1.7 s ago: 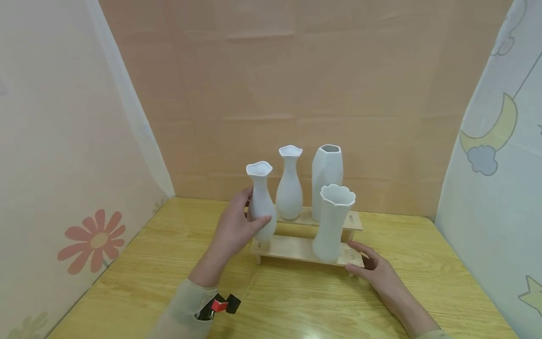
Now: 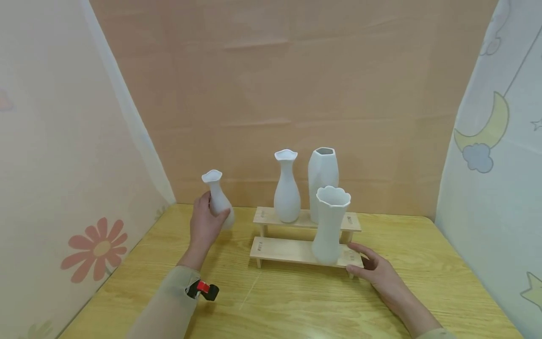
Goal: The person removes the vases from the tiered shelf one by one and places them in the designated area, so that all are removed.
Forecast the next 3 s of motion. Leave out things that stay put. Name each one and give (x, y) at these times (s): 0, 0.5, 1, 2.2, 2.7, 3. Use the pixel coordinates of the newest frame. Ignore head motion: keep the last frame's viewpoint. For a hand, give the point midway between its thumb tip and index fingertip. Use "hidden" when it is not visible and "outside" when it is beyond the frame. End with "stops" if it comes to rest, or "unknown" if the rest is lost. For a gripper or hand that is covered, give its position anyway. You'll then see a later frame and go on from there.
left hand: (221, 202) (222, 206) (224, 207) (219, 194) (226, 186) (238, 182)

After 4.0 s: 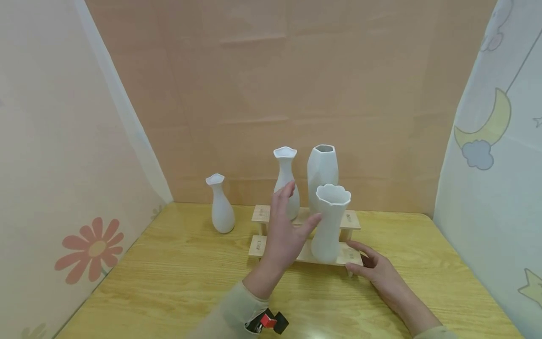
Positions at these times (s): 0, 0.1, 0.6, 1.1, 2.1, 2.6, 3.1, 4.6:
white vase with wide scalloped rim: (329, 223) (329, 223) (329, 223) (329, 223) (329, 224) (329, 223) (329, 223) (270, 219)
left hand: (313, 199) (318, 203) (329, 213) (333, 217) (335, 223) (336, 223) (335, 223) (273, 217)

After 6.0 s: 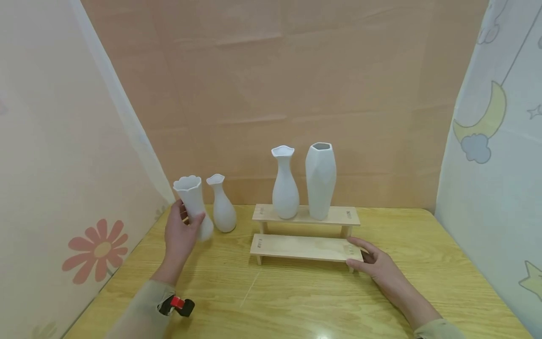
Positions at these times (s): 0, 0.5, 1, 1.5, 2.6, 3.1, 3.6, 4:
left hand: (194, 207) (196, 204) (196, 204) (196, 203) (194, 200) (186, 188) (221, 178) (252, 176)

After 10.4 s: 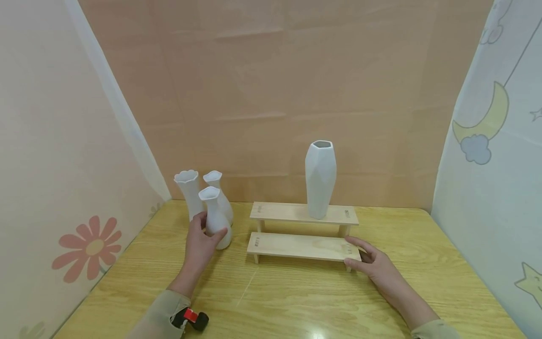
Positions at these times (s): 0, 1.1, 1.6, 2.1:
left hand: (219, 223) (218, 225) (212, 215) (210, 192)

